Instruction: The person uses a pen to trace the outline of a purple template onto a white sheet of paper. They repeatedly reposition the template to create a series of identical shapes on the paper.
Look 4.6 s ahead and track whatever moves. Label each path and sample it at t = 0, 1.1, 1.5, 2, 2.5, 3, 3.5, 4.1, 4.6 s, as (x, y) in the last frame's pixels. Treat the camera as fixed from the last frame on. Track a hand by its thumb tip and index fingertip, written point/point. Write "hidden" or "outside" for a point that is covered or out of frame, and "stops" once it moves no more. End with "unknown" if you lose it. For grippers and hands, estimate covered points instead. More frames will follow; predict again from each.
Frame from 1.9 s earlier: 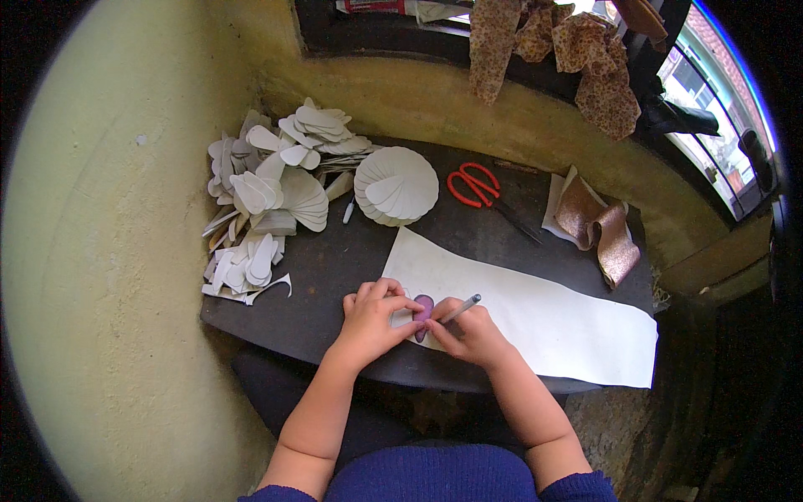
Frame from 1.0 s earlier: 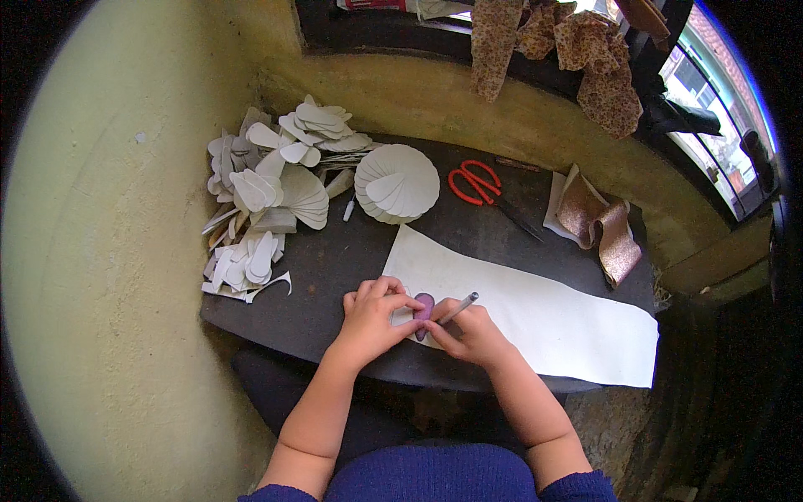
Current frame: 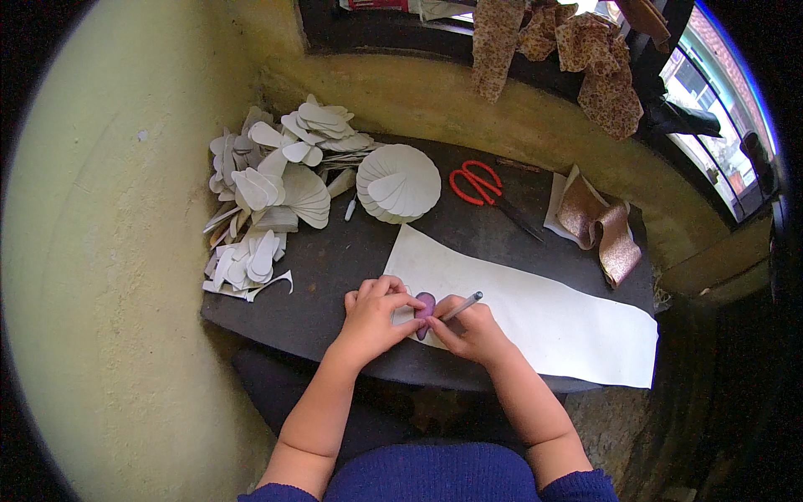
gray pen: (458, 309) (453, 319) (459, 323) (468, 343) (467, 342) (467, 343) (457, 308) (427, 316) (427, 316)
left hand: (421, 325)/(417, 310) (420, 326)/(418, 311) (421, 326)/(419, 310) (424, 327)/(422, 309) (423, 327)/(422, 309) (423, 327)/(422, 309) (405, 333)/(421, 307) (402, 317)/(417, 305) (406, 315)/(422, 304)
right hand: (429, 323)/(437, 318) (424, 337)/(428, 328) (428, 339)/(434, 330) (428, 347)/(437, 338) (430, 345)/(438, 338) (428, 346)/(436, 338) (430, 333)/(433, 322) (421, 341)/(426, 329) (418, 339)/(424, 328)

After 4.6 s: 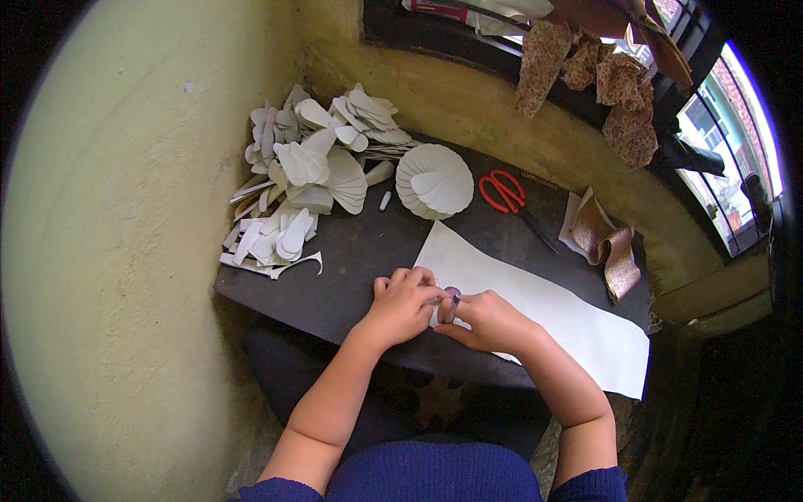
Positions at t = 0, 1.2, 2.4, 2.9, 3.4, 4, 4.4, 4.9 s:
gray pen: (452, 310) (456, 306) (457, 306) (470, 293) (459, 297) (460, 293) (460, 291) (466, 284)
left hand: (427, 308)/(443, 300) (427, 306)/(436, 300) (427, 309)/(438, 299) (445, 331)/(442, 301) stops
right hand: (441, 331)/(447, 321) (440, 324)/(447, 316) (443, 326)/(448, 319) (446, 313)/(453, 303) (441, 316)/(447, 304) (440, 308)/(449, 297) (440, 305)/(449, 294) (445, 296)/(451, 290)

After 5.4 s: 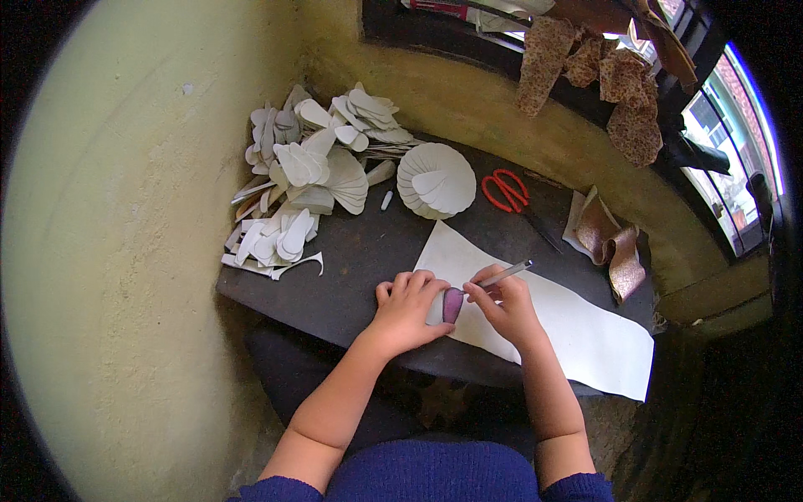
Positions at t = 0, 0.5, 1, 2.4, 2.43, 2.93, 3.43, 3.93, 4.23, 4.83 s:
purple teardrop template: (452, 306) (451, 310) (450, 311) (451, 307) (452, 307) (450, 307) (439, 302) (429, 288) (419, 270) (466, 325)
gray pen: (499, 276) (469, 278) (463, 277) (479, 275) (479, 275) (522, 270) (512, 268) (501, 280) (495, 288) (489, 292)
left hand: (448, 333)/(445, 286) (447, 332)/(441, 281) (448, 332)/(434, 276) (449, 333)/(434, 276) (449, 332)/(434, 276) (448, 333)/(446, 290) (437, 324)/(450, 285) (428, 301)/(430, 271) (409, 275)/(413, 256) (445, 328)/(467, 318)
right hand: (467, 290)/(472, 286) (445, 298)/(456, 291) (443, 295)/(454, 288) (457, 285)/(463, 283) (457, 286)/(464, 283) (493, 280)/(498, 278) (483, 273)/(483, 273) (473, 286)/(475, 281) (471, 286)/(471, 279) (468, 299)/(467, 283)

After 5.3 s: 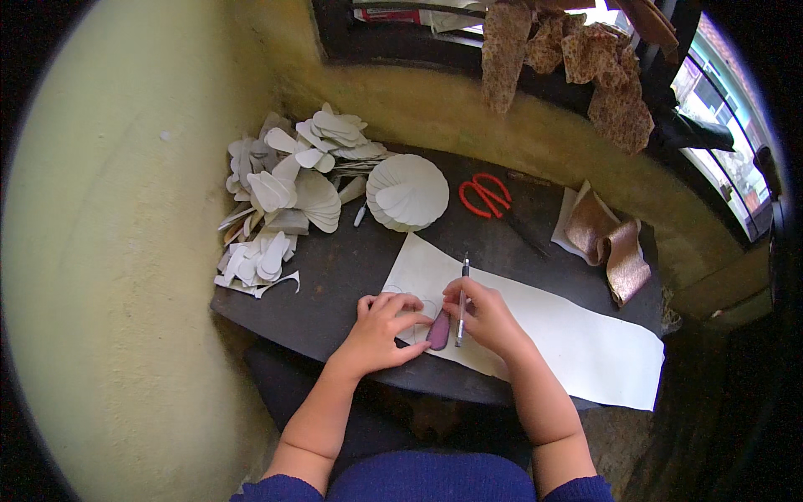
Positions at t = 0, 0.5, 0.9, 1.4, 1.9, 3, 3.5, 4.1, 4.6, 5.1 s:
gray pen: (462, 300) (463, 305) (458, 308) (457, 306) (455, 302) (453, 303) (466, 294) (491, 279) (465, 274) (452, 285)
right hand: (444, 307)/(447, 296) (448, 327)/(452, 302) (447, 343)/(448, 309) (451, 350)/(446, 308) (447, 354)/(445, 309) (446, 354)/(444, 308) (454, 317)/(457, 294) (464, 278)/(458, 280) (445, 301)/(448, 274) (438, 311)/(436, 270)

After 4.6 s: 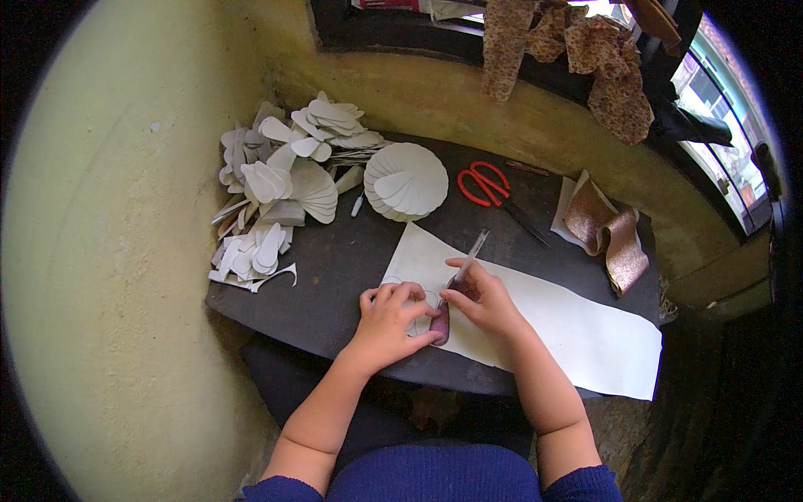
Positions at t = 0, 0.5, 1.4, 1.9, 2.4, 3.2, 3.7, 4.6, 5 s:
gray pen: (465, 265) (452, 276) (445, 282) (443, 280) (443, 282) (456, 266) (457, 268) (462, 271) (467, 273)
right hand: (446, 293)/(448, 265) (439, 303)/(436, 261) (441, 309)/(427, 268) (439, 310)/(424, 269) (437, 315)/(423, 273) (442, 295)/(439, 267) (443, 296)/(440, 272) (446, 294)/(449, 279) (449, 296)/(452, 286)

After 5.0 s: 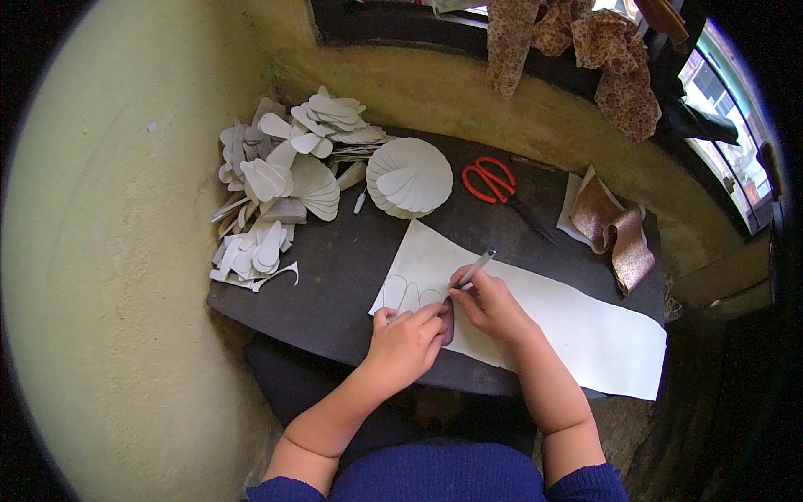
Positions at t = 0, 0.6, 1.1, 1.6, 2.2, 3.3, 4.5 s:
gray pen: (472, 271) (470, 277) (469, 280) (466, 280) (469, 289) (475, 290) (479, 302)
right hand: (453, 295)/(457, 284) (455, 301)/(459, 291) (453, 300)/(458, 288) (454, 302)/(456, 291) (456, 306)/(458, 295) (458, 305)/(461, 296) (458, 320)/(464, 310)

